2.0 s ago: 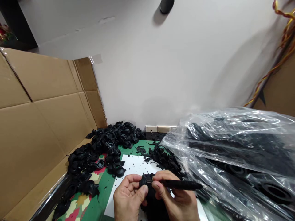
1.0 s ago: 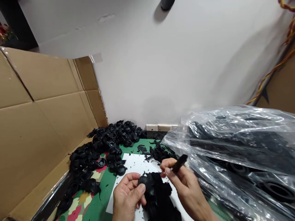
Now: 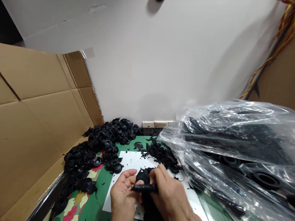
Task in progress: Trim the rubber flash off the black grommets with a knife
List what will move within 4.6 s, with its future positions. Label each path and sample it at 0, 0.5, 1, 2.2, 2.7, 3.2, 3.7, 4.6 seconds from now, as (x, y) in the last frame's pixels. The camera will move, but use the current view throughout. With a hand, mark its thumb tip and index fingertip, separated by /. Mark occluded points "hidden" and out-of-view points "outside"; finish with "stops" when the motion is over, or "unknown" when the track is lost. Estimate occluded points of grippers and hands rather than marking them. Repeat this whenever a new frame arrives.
black-handled trimming knife: (147, 188) (153, 182) (144, 191) (147, 191) (166, 166) (153, 179) (146, 191) (153, 180)
black rubber grommet: (142, 178) (139, 176) (143, 176) (143, 176) (139, 180) (142, 176) (144, 178) (135, 178)
left hand: (145, 177)/(135, 172) (142, 175)/(133, 172) (146, 178)/(136, 174) (146, 179)/(137, 173) (140, 177)/(133, 175) (144, 179)/(139, 177) (147, 187)/(148, 182) (132, 175)/(130, 173)
right hand: (156, 179)/(152, 182) (154, 182)/(148, 188) (153, 180)/(151, 185) (151, 185)/(150, 189) (158, 165)/(160, 173) (148, 179)/(150, 186) (153, 183)/(150, 188) (149, 182)/(144, 178)

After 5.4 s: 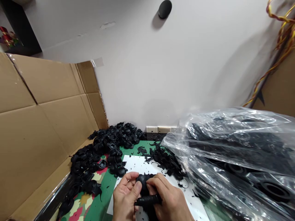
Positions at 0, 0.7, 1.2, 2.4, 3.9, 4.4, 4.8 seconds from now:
black-handled trimming knife: (150, 200) (167, 176) (157, 181) (163, 173) (171, 179) (171, 190) (183, 170)
left hand: (142, 180)/(137, 175) (141, 179)/(137, 177) (141, 179)/(138, 179) (149, 187)/(145, 175) (146, 180)/(139, 175) (148, 181)/(140, 176) (145, 185)/(137, 180)
right hand: (152, 184)/(147, 191) (162, 176)/(162, 180) (150, 181)/(153, 189) (153, 179)/(155, 185) (154, 179)/(154, 178) (151, 185)/(150, 189) (166, 168)/(165, 171)

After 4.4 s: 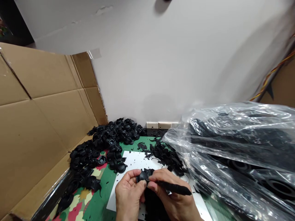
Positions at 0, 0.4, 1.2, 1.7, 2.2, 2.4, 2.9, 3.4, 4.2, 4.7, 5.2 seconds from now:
black-handled trimming knife: (171, 187) (185, 167) (149, 180) (142, 189) (147, 185) (149, 184) (152, 180) (143, 187) (151, 180) (163, 162) (200, 149)
black rubber grommet: (143, 178) (141, 181) (137, 174) (143, 184) hidden hidden hidden hidden (163, 167) stops
black rubber grommet: hidden hidden hidden hidden (133, 146) (129, 160) (138, 169) (139, 175) (143, 185) (136, 187) (129, 190)
left hand: (148, 178)/(140, 172) (144, 182)/(137, 176) (142, 177)/(147, 166) (144, 171)/(139, 184) (135, 138)/(134, 150) (128, 149)/(131, 156) (135, 160)/(140, 166) (138, 166)/(144, 170) (141, 170)/(152, 183) unknown
right hand: (151, 182)/(150, 186) (167, 165)/(166, 168) (149, 182)/(146, 193) (148, 186)/(146, 185) (134, 191)/(131, 182) (150, 172)/(151, 182) (154, 169)/(146, 166) (151, 171)/(144, 176) (147, 176)/(150, 185) (167, 161)/(163, 164) (185, 147)/(183, 155)

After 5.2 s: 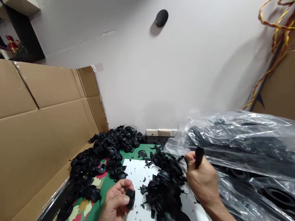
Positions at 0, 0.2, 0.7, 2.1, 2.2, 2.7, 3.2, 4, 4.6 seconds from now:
black-handled trimming knife: (199, 157) (171, 170) (152, 187) (167, 174) (168, 175) (165, 174) (156, 182) (169, 179) (167, 179)
black rubber grommet: (130, 198) (132, 196) (141, 192) (134, 190) (134, 191) (137, 194) (142, 194) (138, 196) (139, 197)
left hand: (132, 198)/(132, 183) (130, 201)/(128, 180) (144, 198)/(139, 182) (131, 192)/(135, 181) (131, 192)/(135, 182) (138, 195)/(136, 184) (144, 198)/(141, 188) (140, 197)/(143, 192) (143, 197)/(144, 193)
right hand: (184, 155)/(182, 163) (168, 166)/(165, 171) (146, 193)/(146, 199) (160, 169)/(152, 179) (156, 173)/(152, 179) (153, 174)/(155, 187) (142, 188)/(147, 199) (152, 184)/(151, 181) (148, 183)/(151, 185)

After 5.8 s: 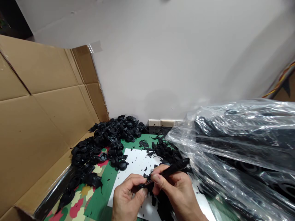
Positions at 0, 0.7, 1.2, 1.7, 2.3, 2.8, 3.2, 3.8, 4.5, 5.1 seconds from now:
black-handled trimming knife: (171, 170) (169, 163) (160, 173) (160, 170) (170, 174) (171, 177) (179, 168) (171, 178) (180, 166) (171, 179)
left hand: (148, 187)/(147, 183) (148, 193)/(143, 183) (145, 191)/(139, 179) (143, 188)/(140, 182) (144, 189)/(140, 184) (147, 190)/(142, 187) (145, 193)/(140, 187) (147, 191)/(141, 188) (147, 193)/(141, 188) (145, 191)/(140, 188)
right hand: (152, 172)/(153, 178) (155, 168)/(159, 176) (149, 183)/(153, 188) (145, 180)/(151, 188) (150, 178)/(151, 178) (151, 180)/(150, 183) (162, 169)/(161, 170) (151, 184)/(150, 185) (166, 166)/(160, 170) (151, 185)/(150, 184)

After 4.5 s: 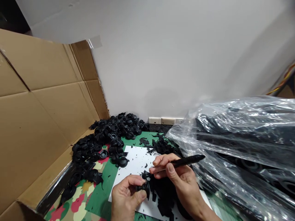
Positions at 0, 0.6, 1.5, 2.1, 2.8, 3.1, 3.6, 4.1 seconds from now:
black-handled trimming knife: (181, 163) (172, 176) (178, 167) (171, 177) (181, 176) (178, 163) (170, 178) (167, 186)
black rubber grommet: (144, 188) (141, 186) (143, 187) (140, 185) (144, 195) (143, 191) (139, 190) (140, 191)
left hand: (147, 189)/(141, 185) (145, 187)/(140, 184) (147, 191)/(140, 184) (141, 189)/(139, 185) (145, 195)/(142, 191) (143, 193)/(142, 188) (145, 191)/(142, 188) (148, 192)/(143, 189)
right hand: (166, 163)/(161, 167) (152, 182)/(151, 180) (162, 168)/(160, 170) (152, 183)/(150, 181) (161, 171)/(158, 173) (164, 164)/(161, 168) (151, 186)/(149, 184) (150, 190)/(147, 193)

